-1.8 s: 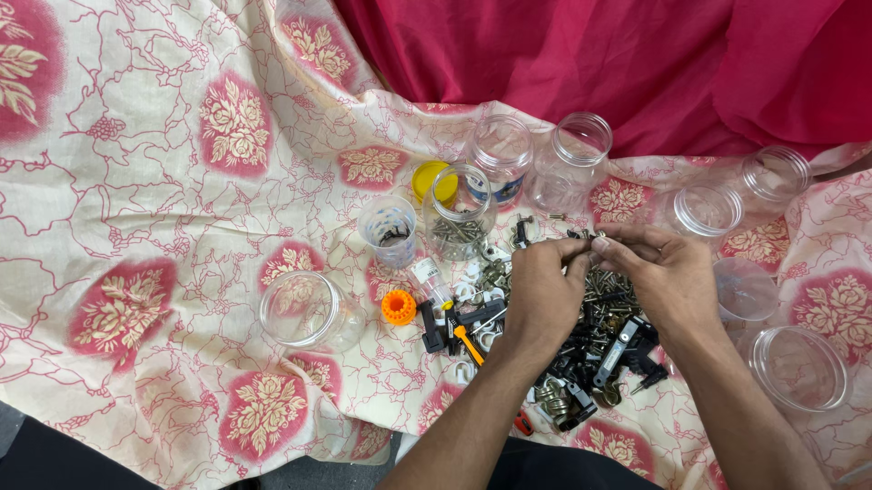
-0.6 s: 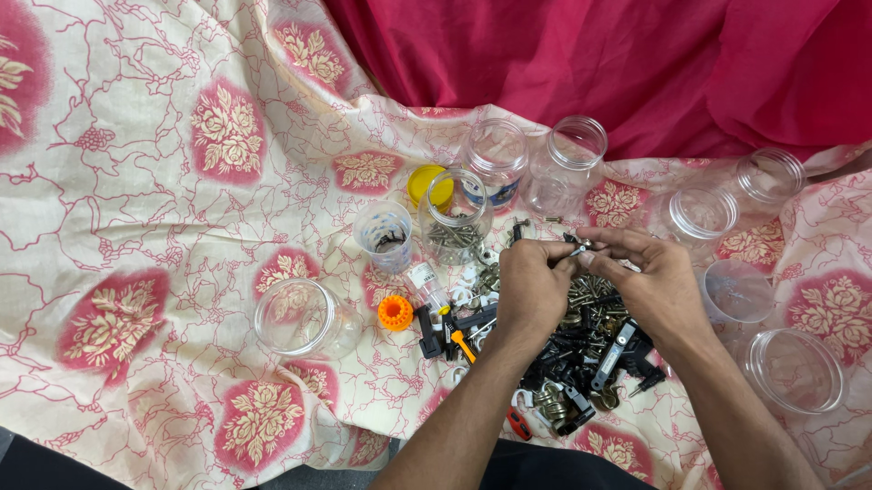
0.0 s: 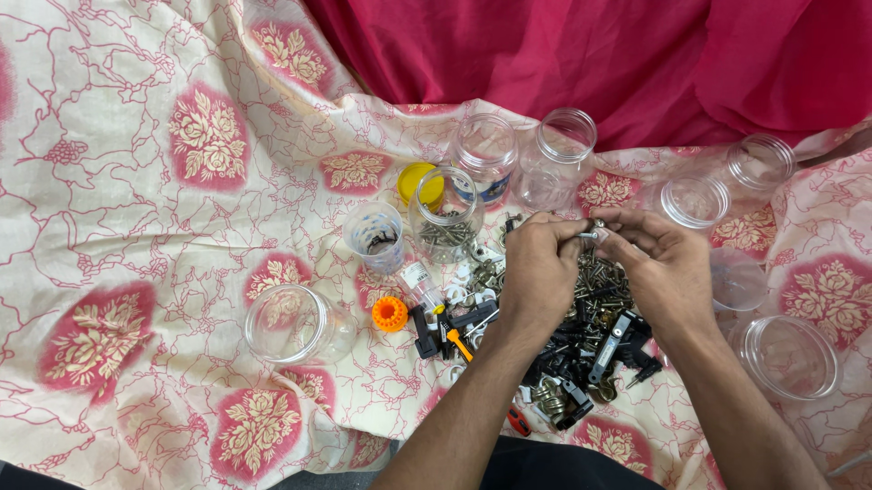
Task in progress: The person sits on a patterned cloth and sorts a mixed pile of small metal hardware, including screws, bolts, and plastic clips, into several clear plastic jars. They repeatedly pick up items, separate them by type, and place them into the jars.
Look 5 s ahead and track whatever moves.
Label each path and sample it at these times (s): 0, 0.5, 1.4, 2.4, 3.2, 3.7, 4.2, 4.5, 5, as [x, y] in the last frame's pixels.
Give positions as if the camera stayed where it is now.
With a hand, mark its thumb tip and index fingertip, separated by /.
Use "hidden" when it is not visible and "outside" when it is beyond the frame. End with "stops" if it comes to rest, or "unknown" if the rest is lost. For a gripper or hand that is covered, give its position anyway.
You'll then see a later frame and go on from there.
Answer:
small bunch of metal screws: [595, 229] [594, 217] [597, 215] [453, 188] hidden hidden hidden hidden hidden
left hand: [579, 237]/[587, 218] [583, 227]/[591, 210] [581, 228]/[589, 211] [452, 197]/[450, 194] [571, 225]/[568, 211] [590, 303]/[586, 276] [568, 308]/[572, 297] stops
right hand: [602, 236]/[598, 213] [616, 227]/[624, 198] [609, 231]/[618, 200] [464, 200]/[451, 176] [588, 221]/[572, 209] [600, 311]/[609, 276] [595, 281]/[590, 256] [575, 279]/[568, 253] [579, 280]/[574, 272]

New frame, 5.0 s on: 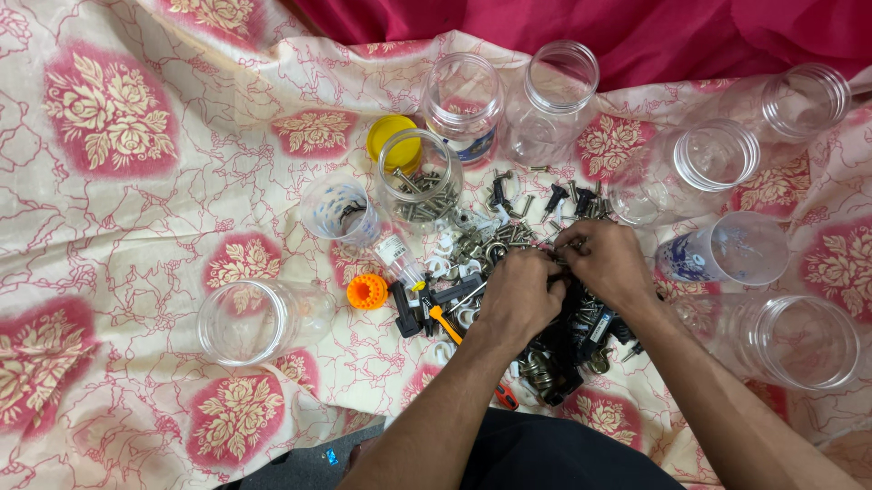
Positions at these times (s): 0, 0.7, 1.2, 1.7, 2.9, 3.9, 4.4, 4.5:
small bunch of metal screws: hidden [567, 234] [565, 225] [569, 216] [582, 214] [577, 204] [581, 209] [586, 213]
left hand: [557, 287]/[556, 279] [569, 239]/[565, 227] [571, 230]/[567, 220] [567, 218]/[561, 208] [581, 224]/[573, 201] [582, 217]/[579, 204] [586, 224]/[591, 212] [587, 219]/[596, 216]
right hand: [564, 252]/[560, 243] [590, 242]/[577, 227] [594, 246]/[586, 228] [600, 227]/[597, 207] [611, 208]/[591, 196] [609, 222]/[596, 199] stops

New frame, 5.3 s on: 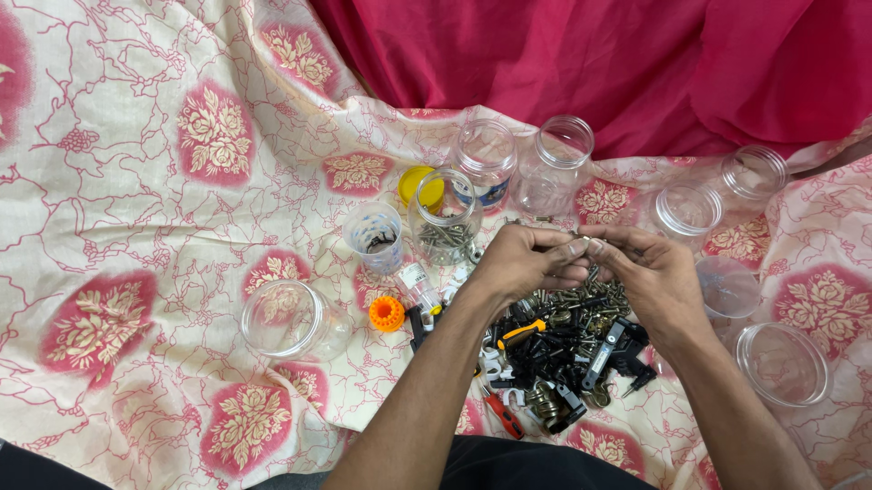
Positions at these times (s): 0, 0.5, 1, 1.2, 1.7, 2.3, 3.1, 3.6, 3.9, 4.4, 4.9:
small bunch of metal screws: [583, 240] [592, 235] [580, 224] [555, 216] [462, 183] hidden hidden hidden hidden hidden hidden
left hand: [578, 244]/[586, 249] [581, 247]/[584, 235] [569, 233]/[570, 223] [545, 223]/[545, 216] [459, 197]/[452, 185] [502, 217]/[502, 199] [531, 293]/[520, 240] [527, 281]/[512, 229] [527, 278]/[512, 232] [534, 278]/[528, 240] [550, 259]/[552, 258]
right hand: [594, 246]/[585, 230] [598, 246]/[600, 219] [590, 240]/[590, 218] [565, 235]/[564, 214] [474, 196]/[470, 176] [539, 215]/[533, 195] [559, 297]/[556, 272] [541, 278]/[527, 252] [534, 279]/[531, 261] [545, 281]/[537, 269] [560, 266]/[560, 261]

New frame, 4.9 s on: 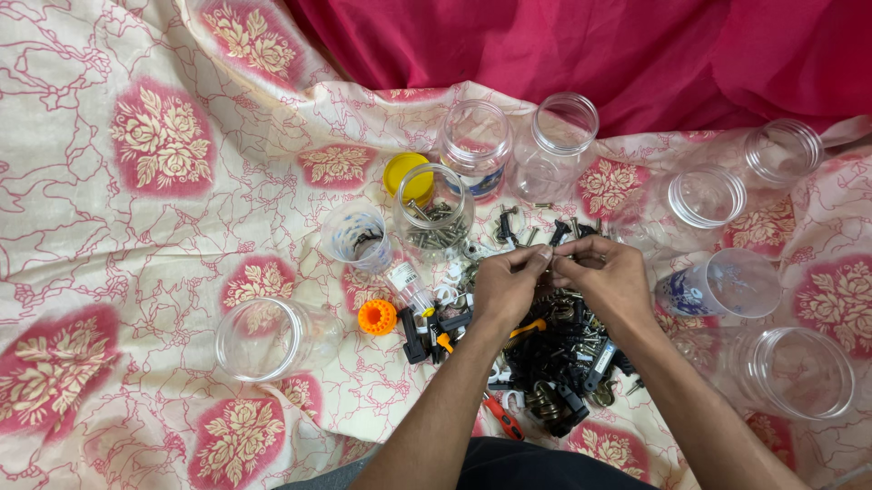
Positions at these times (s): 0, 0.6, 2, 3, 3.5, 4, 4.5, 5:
small bunch of metal screws: [550, 255] [547, 254] [518, 240] [603, 217] [604, 220] [602, 218] stops
left hand: [546, 251]/[549, 248] [543, 252]/[546, 246] [525, 246]/[522, 233] [598, 235]/[604, 204] [610, 237]/[603, 198] [600, 235]/[606, 198] [606, 232]/[590, 208] [592, 227]/[595, 201]
right hand: [557, 259]/[557, 252] [564, 263]/[560, 261] [534, 250]/[542, 234] [628, 220]/[634, 195] [616, 233]/[617, 206] [620, 240]/[619, 208] [614, 236]/[625, 201] [622, 233]/[617, 206]

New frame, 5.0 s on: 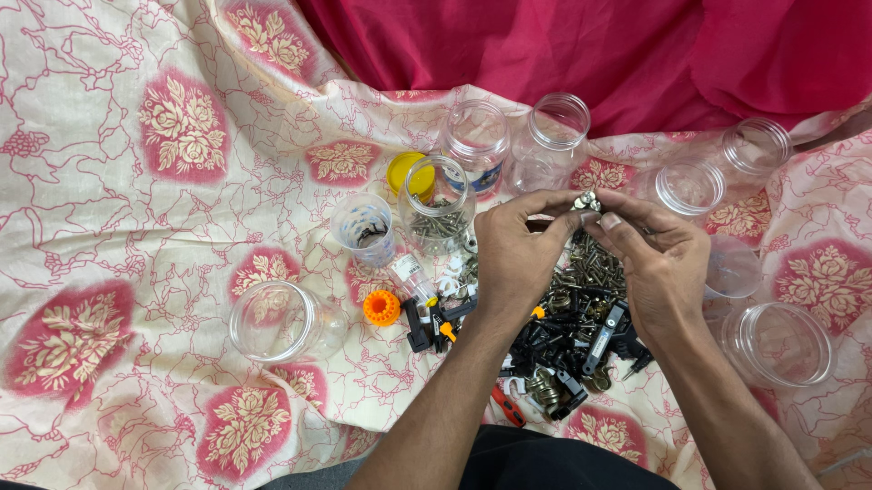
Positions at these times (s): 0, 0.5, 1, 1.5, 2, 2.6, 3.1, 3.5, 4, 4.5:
small bunch of metal screws: [586, 201] [581, 202] [487, 184] hidden hidden hidden hidden hidden hidden hidden
left hand: [581, 212]/[584, 189] [576, 212]/[578, 191] [490, 197]/[483, 175] [446, 186]/[421, 166] [501, 231]/[501, 223] [501, 277]/[503, 257] [500, 269]/[495, 248] [504, 262]/[499, 244] [506, 262]/[503, 250] [506, 262]/[503, 251]
right hand: [609, 219]/[603, 196] [603, 218]/[608, 184] [509, 217]/[504, 179] [490, 211]/[471, 179] [563, 261]/[557, 233] [520, 261]/[504, 244] [518, 260]/[512, 247] [525, 260]/[518, 247] [518, 261]/[521, 252] [519, 264]/[521, 255]

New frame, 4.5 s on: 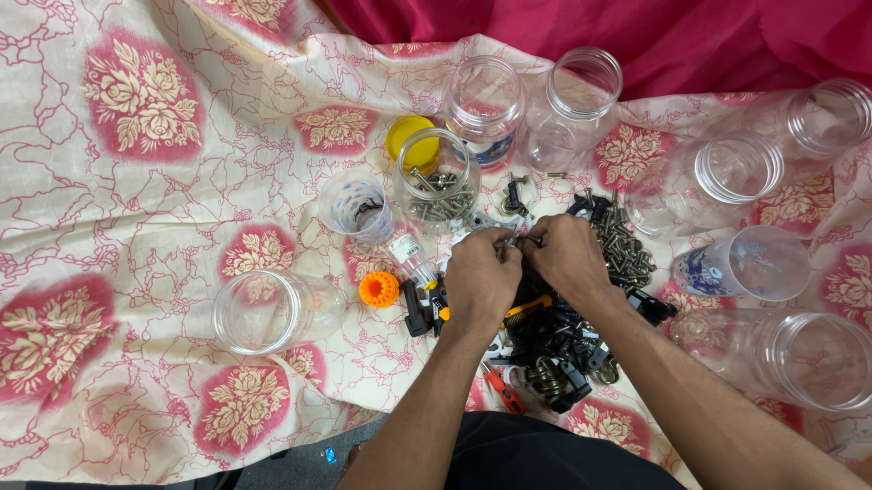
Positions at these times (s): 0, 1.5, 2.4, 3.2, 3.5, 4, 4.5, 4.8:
silver screw: hidden [575, 247] [571, 240] [585, 211] [580, 213] [486, 182] hidden hidden
silver screw: hidden hidden [596, 238] [620, 209] [615, 210] [518, 179] hidden hidden
left hand: [512, 249]/[510, 234] [571, 250]/[566, 244] [564, 250]/[570, 229] [579, 219]/[584, 194] [574, 222]/[585, 195] [495, 186]/[484, 176] [426, 177]/[404, 153] [488, 212]/[485, 193]
right hand: [528, 246]/[532, 235] [605, 229]/[593, 226] [605, 242]/[600, 219] [624, 222]/[653, 195] [620, 225]/[646, 199] [528, 199]/[525, 167] [469, 168]/[473, 145] [543, 199]/[547, 187]

